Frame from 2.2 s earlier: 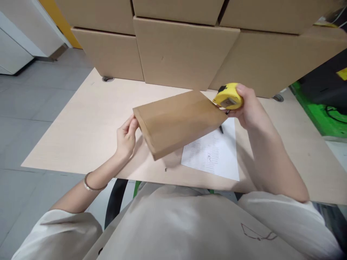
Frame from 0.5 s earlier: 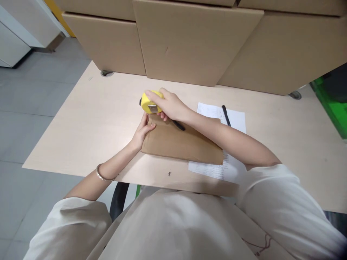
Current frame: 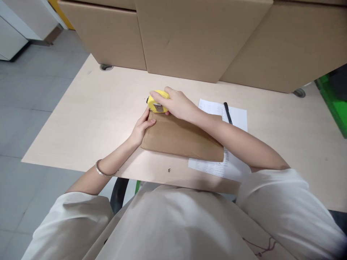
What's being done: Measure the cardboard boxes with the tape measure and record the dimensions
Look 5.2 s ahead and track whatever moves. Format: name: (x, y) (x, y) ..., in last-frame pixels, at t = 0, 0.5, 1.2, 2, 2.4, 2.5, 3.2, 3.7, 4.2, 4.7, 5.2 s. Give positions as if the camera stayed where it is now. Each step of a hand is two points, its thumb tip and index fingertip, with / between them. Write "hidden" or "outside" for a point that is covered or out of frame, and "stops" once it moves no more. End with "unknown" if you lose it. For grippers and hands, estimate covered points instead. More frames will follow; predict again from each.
yellow tape measure: (159, 102) (234, 112) (240, 112) (178, 124) stops
black pen: (228, 113) (228, 113) (228, 113) (228, 113) (229, 108) (228, 113) (258, 118) stops
left hand: (157, 119)/(157, 102) (157, 119)/(150, 100) (157, 118)/(149, 99) (159, 135)/(152, 100) (158, 133)/(151, 100) (157, 132)/(151, 100) (157, 132)/(151, 102) (155, 133)/(150, 102) unknown
right hand: (141, 90)/(161, 100) (230, 101)/(232, 112) (237, 95)/(238, 112) (171, 133)/(169, 114) (220, 114)/(223, 119) (226, 118)/(230, 126) (221, 118)/(235, 121) (219, 119)/(234, 122) (220, 120)/(235, 122) stops

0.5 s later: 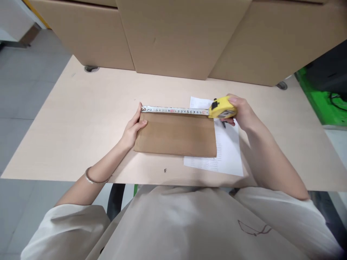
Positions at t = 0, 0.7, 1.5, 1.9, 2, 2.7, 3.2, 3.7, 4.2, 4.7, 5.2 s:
yellow tape measure: (223, 108) (229, 107) (170, 124) stops
black pen: (223, 123) (223, 123) (223, 123) (219, 104) (219, 109) (247, 112) (245, 111) (246, 111) (246, 111) (247, 111) (250, 111)
left hand: (149, 120)/(141, 101) (148, 119)/(139, 100) (152, 136)/(143, 100) (150, 134)/(142, 101) (150, 134)/(141, 101) (150, 133)/(141, 102) (148, 135)/(141, 103) unknown
right hand: (218, 97)/(222, 108) (224, 92)/(227, 107) (164, 133)/(161, 115) (211, 111)/(214, 115) (217, 114)/(221, 121) (212, 115)/(225, 117) (211, 116)/(225, 118) (211, 116)/(225, 118) (213, 117)/(226, 118) stops

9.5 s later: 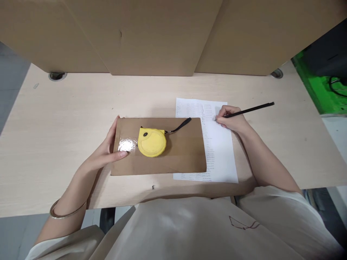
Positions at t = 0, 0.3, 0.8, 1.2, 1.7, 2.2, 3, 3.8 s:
small brown cardboard box: (159, 146) (160, 144) (160, 141) (162, 142) (163, 139) (168, 142) (163, 147) hidden
yellow tape measure: (152, 142) (152, 142) (152, 142) (152, 142) (224, 132) (210, 98) (151, 84) (156, 102)
black pen: (246, 111) (242, 101) (205, 107) (208, 128) stops
left hand: (129, 152)/(118, 114) (130, 151)/(119, 113) (131, 151)/(121, 112) (112, 114)/(129, 112) (128, 131)/(128, 112) (134, 171)/(137, 127) (140, 147)/(125, 117) unknown
right hand: (211, 119)/(223, 119) (212, 110)/(228, 116) (204, 113)/(213, 119) (150, 154)/(152, 126) (215, 129)/(211, 127) (201, 86)/(192, 97) (135, 82)/(153, 78) (136, 96)/(152, 99)

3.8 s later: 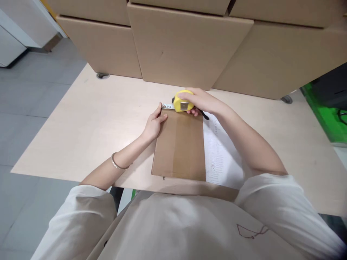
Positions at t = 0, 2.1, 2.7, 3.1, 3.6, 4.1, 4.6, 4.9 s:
small brown cardboard box: hidden (173, 136) (176, 130) (175, 134) (178, 134) (175, 133) (177, 133) (173, 128)
yellow tape measure: (184, 101) (208, 115) (205, 104) (167, 78) (208, 83) (206, 87) (209, 65) (195, 85)
right hand: (166, 96)/(177, 101) (207, 100)/(197, 114) (207, 86)/(198, 102) (149, 60)/(165, 78) (201, 65)/(198, 83) (198, 75)/(199, 92) (209, 46)/(199, 66) (203, 60)/(191, 81)

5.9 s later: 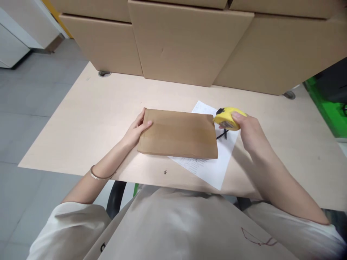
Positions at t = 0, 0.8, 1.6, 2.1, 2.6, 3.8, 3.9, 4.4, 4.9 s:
yellow tape measure: (229, 119) (159, 108) (228, 116) (189, 110) (164, 123) (166, 125) stops
black pen: (226, 134) (226, 134) (226, 134) (226, 134) (226, 134) (220, 128) (219, 125) (236, 113) (233, 112)
white printed paper sheet: (208, 162) (208, 162) (208, 162) (208, 162) (208, 162) (207, 138) (207, 137) (207, 119) (205, 120)
right hand: (226, 111)/(221, 121) (145, 105)/(161, 104) (225, 109)/(225, 117) (181, 112)/(191, 110) (159, 135)/(157, 117) (211, 123)/(209, 119) (209, 120)/(207, 118) (208, 112)/(216, 112) (204, 117)/(213, 118)

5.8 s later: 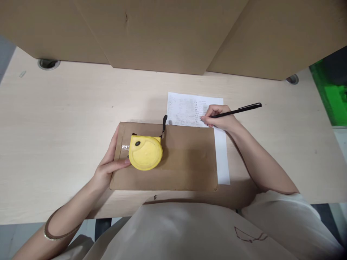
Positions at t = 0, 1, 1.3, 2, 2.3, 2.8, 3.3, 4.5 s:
black pen: (233, 112) (235, 111) (236, 113) (238, 111) (241, 110) (238, 111) (240, 110) (241, 111)
right hand: (197, 120)/(209, 120) (197, 120)/(211, 120) (198, 120)/(211, 120) (199, 120)/(212, 120) (199, 119)/(214, 119) (199, 120)/(213, 120) (198, 119)/(214, 120) (200, 118)/(216, 120)

